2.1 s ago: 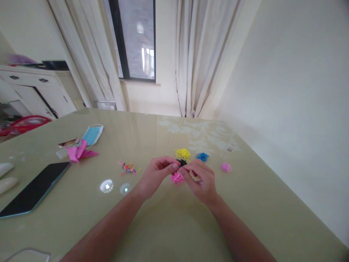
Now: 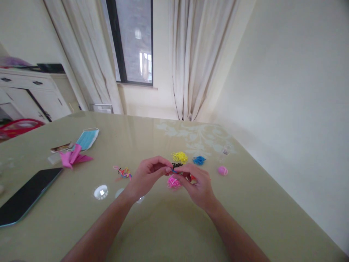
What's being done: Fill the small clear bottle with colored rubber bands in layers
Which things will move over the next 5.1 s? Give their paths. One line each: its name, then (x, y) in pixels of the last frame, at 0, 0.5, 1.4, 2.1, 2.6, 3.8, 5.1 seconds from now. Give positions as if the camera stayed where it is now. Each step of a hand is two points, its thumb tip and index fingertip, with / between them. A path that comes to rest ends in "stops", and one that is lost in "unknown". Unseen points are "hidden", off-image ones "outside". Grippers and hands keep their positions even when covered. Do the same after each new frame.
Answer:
blue rubber band: (173, 170) (177, 174) (197, 159) hidden hidden hidden hidden
left hand: (173, 168)/(172, 169) (128, 166)/(125, 166) (132, 163)/(134, 165) (136, 159)/(137, 159) (148, 157)/(149, 158) (175, 170)/(173, 174) (174, 167)/(168, 165)
right hand: (174, 176)/(173, 172) (181, 175)/(180, 174) (199, 158)/(196, 159) (193, 157)/(190, 158) (188, 158)/(186, 160) (176, 170)/(175, 173) (177, 168)/(175, 169)

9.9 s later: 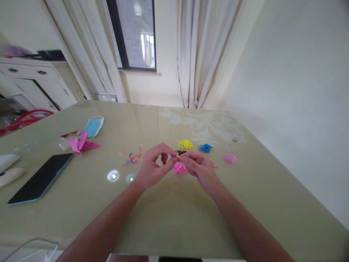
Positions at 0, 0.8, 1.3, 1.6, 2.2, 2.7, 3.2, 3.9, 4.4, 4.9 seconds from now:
yellow rubber band: (178, 157) (198, 151) (185, 141) hidden hidden hidden hidden hidden hidden hidden
red rubber band: hidden hidden hidden hidden (160, 140) (181, 157) (186, 158) (203, 161) hidden hidden
left hand: (176, 158)/(176, 156) (135, 150)/(135, 152) (144, 148)/(145, 151) (145, 147)/(144, 151) (158, 139)/(159, 141) (178, 158)/(180, 160) (146, 158)/(144, 157) (141, 155)/(145, 156) (145, 151)/(149, 153) (154, 144)/(157, 143)
right hand: (182, 157)/(178, 161) (201, 149)/(199, 152) (186, 139)/(185, 143) (193, 142)/(191, 146) (193, 143)/(188, 147) (184, 157)/(183, 162) (192, 156)/(187, 159) (204, 158)/(206, 164) (203, 154)/(208, 161) (184, 153)/(188, 161)

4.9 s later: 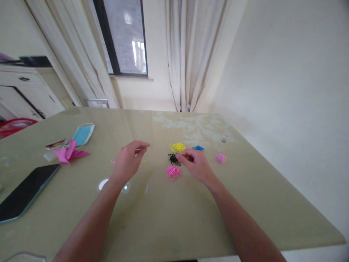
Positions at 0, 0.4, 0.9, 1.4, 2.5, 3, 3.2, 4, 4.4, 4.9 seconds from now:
yellow rubber band: hidden (171, 159) (175, 160) (185, 157) hidden hidden hidden hidden hidden hidden
yellow rubber band: hidden hidden hidden hidden (171, 157) (177, 159) (176, 159) (177, 147) hidden hidden
red rubber band: hidden hidden hidden hidden hidden hidden hidden hidden (161, 152) (169, 158)
left hand: (147, 149)/(150, 148) (168, 158)/(168, 154) (156, 155)/(158, 154) (140, 159)/(144, 161) (169, 159)/(170, 158) (136, 159)/(139, 161) (135, 159)/(139, 161) (144, 153)/(146, 152) (160, 153)/(161, 153) (170, 159)/(168, 157)
right hand: (177, 156)/(180, 164) (170, 162)/(170, 161) (177, 161)/(174, 163) (185, 157)/(182, 164) (171, 156)/(172, 159) (180, 156)/(180, 163) (180, 157)/(180, 165) (178, 146)/(178, 148) (180, 148)/(179, 152) (169, 159)/(169, 160)

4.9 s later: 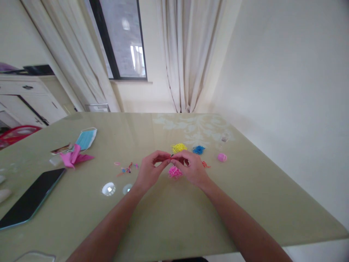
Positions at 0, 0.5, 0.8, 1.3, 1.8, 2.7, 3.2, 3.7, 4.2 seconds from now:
red rubber band: (171, 158) (173, 158) (172, 158) (190, 161) (195, 160) hidden hidden hidden hidden
pink rubber band: hidden hidden hidden hidden hidden (170, 160) (175, 163) (181, 162) (174, 168)
left hand: (172, 159)/(170, 157) (172, 160)/(173, 159) (168, 156)/(169, 158) (137, 162)/(139, 164) (138, 159)/(143, 161) (170, 162)/(169, 160) (148, 160)/(151, 156) (145, 160)/(148, 163) (143, 156)/(146, 158)
right hand: (171, 159)/(171, 161) (173, 157)/(173, 161) (176, 156)/(174, 161) (192, 157)/(189, 165) (196, 158)/(196, 162) (173, 162)/(172, 163) (179, 161)/(178, 167) (186, 160)/(185, 168) (173, 167)/(174, 171)

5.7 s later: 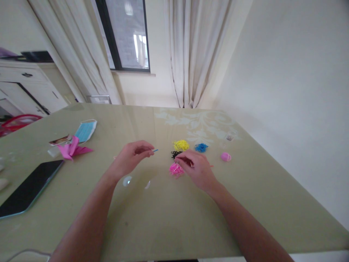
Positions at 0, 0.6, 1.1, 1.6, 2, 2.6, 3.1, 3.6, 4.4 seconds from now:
blue rubber band: (155, 150) (192, 157) (207, 152) (199, 146) hidden hidden hidden hidden hidden
pink rubber band: hidden hidden hidden hidden (167, 155) (172, 159) (174, 157) (179, 157) (176, 166)
left hand: (154, 152)/(153, 151) (162, 150)/(163, 150) (141, 151)/(143, 153) (160, 149)/(160, 147) (166, 153)/(166, 153) (171, 157)/(170, 158) (173, 157)/(172, 159) (136, 154)/(138, 154) (141, 154)/(144, 156)
right hand: (175, 160)/(175, 161) (198, 156)/(194, 154) (210, 150)/(211, 148) (201, 144)/(198, 144) (193, 144)/(191, 146) (174, 163)/(173, 161) (177, 158)/(175, 159) (182, 156)/(178, 161) (178, 166)/(177, 166)

